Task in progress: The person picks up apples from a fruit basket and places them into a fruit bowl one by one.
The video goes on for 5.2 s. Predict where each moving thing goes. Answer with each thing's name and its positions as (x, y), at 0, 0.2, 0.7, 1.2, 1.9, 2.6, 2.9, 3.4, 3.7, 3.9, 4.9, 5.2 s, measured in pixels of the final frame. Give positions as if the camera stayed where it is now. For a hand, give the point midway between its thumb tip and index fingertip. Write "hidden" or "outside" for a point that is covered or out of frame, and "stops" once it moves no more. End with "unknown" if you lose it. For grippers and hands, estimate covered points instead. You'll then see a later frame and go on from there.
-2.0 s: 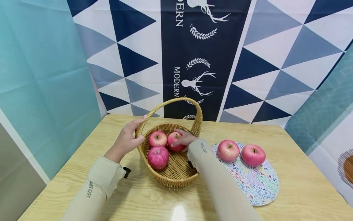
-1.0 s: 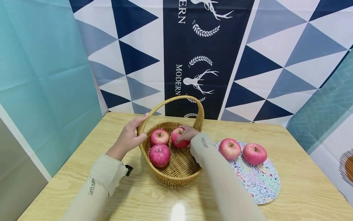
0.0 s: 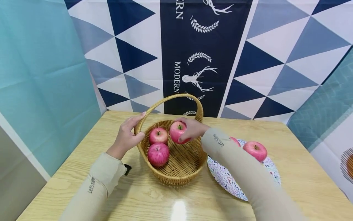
red apple: (179, 132) (180, 131) (185, 133) (203, 142) (238, 145) (265, 156) (270, 162) (273, 168) (271, 169) (269, 172) (267, 173) (266, 172)
right hand: (183, 131) (184, 130) (189, 133) (206, 143) (239, 147) (269, 157) (274, 161) (276, 167) (273, 168) (272, 169) (269, 172) (268, 171)

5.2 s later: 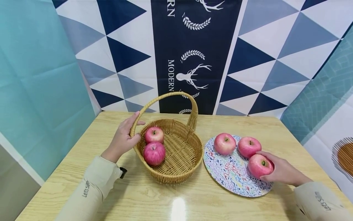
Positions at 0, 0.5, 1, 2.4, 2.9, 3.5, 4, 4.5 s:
right hand: (263, 165) (264, 166) (265, 165) (262, 153) (249, 150) (213, 148) (193, 141) (176, 136)

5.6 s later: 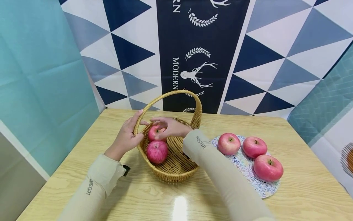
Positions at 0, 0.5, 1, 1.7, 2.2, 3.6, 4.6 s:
dark pink apple: (157, 152) (157, 152) (157, 152) (158, 154) (158, 155) (159, 149) (167, 137)
right hand: (158, 128) (158, 144) (160, 149) (159, 154) (159, 155) (161, 147) (169, 136)

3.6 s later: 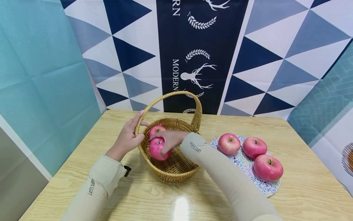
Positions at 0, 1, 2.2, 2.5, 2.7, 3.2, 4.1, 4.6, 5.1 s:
dark pink apple: (160, 149) (168, 137) (187, 137) (196, 137) (204, 138) (223, 141) (223, 158) (221, 162) (220, 162)
right hand: (162, 147) (169, 136) (189, 136) (198, 136) (206, 137) (225, 140) (225, 157) (223, 162) (222, 162)

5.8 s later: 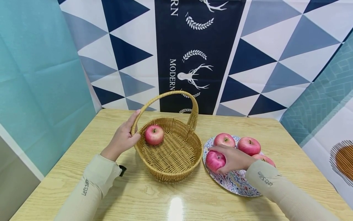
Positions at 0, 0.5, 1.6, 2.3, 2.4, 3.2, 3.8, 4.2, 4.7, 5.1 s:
right hand: (218, 161) (218, 156) (213, 139) (195, 135) (194, 134) (181, 127) (170, 123) (161, 119) (163, 117) (162, 127)

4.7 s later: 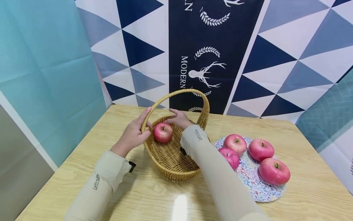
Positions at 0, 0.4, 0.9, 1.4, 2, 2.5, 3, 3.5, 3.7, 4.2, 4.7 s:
red apple: (163, 133) (163, 133) (163, 133) (162, 134) (164, 133) (163, 131) (166, 126) (178, 127) (181, 126) (184, 128) (200, 127)
right hand: (173, 115) (172, 125) (168, 129) (167, 133) (169, 131) (168, 130) (172, 126) (184, 126) (187, 126) (191, 128) (204, 126)

